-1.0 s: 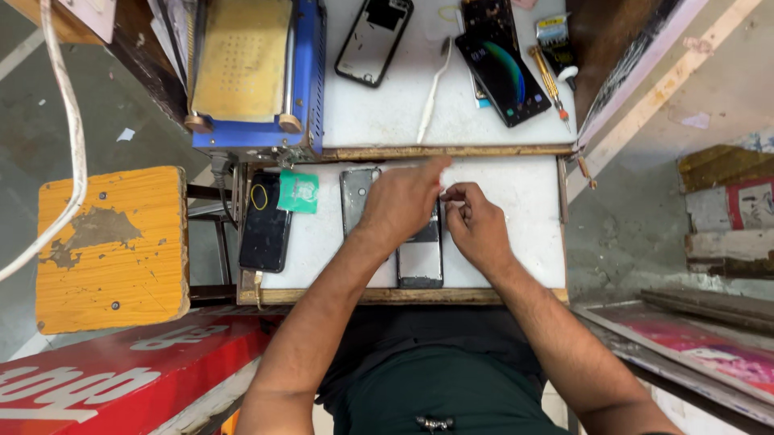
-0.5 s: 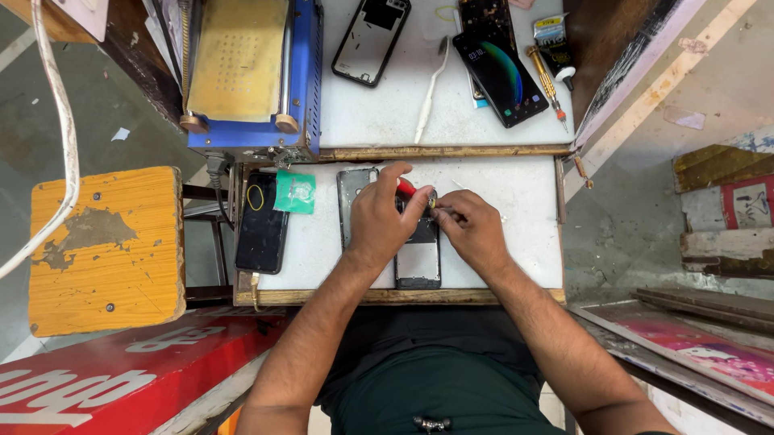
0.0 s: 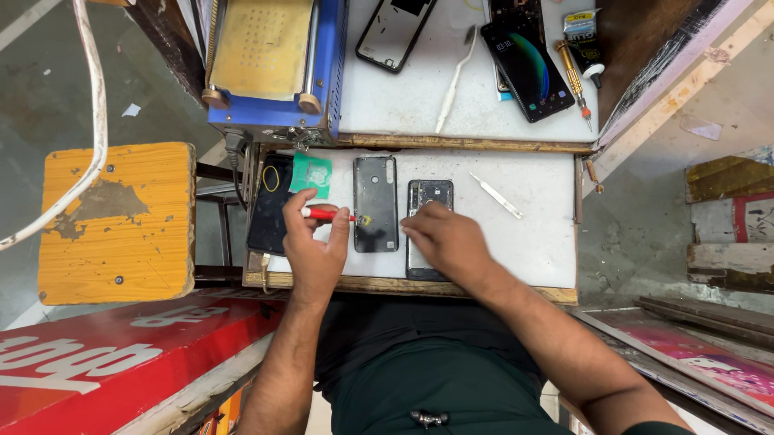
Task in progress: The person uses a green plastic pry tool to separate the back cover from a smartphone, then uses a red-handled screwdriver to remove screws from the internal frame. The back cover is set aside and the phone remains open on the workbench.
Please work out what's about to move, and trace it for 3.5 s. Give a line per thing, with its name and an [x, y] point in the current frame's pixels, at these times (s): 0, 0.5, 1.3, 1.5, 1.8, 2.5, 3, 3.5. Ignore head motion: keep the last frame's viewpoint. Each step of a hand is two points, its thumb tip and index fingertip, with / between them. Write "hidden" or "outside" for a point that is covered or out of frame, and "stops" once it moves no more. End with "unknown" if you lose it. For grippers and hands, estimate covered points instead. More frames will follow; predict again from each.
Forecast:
red-handled screwdriver: [331, 215] [391, 213] hidden hidden hidden hidden [329, 220] [329, 220]
open smartphone with exposed internal frame: [429, 230] [429, 230] [429, 230] [429, 230] [429, 230] [429, 230] [432, 232] [412, 227]
left hand: [345, 211]/[314, 190] [402, 216]/[384, 188] [449, 211]/[453, 183] [451, 213]/[457, 185] [452, 211]/[462, 187] [336, 216]/[319, 178] [471, 291]/[452, 265] [414, 267]/[402, 232]
right hand: [405, 231]/[403, 223] [479, 209]/[468, 197] [475, 218]/[463, 210] [475, 219]/[463, 211] [474, 220]/[463, 212] [471, 223]/[460, 215] [478, 222]/[468, 212] [462, 222]/[452, 214]

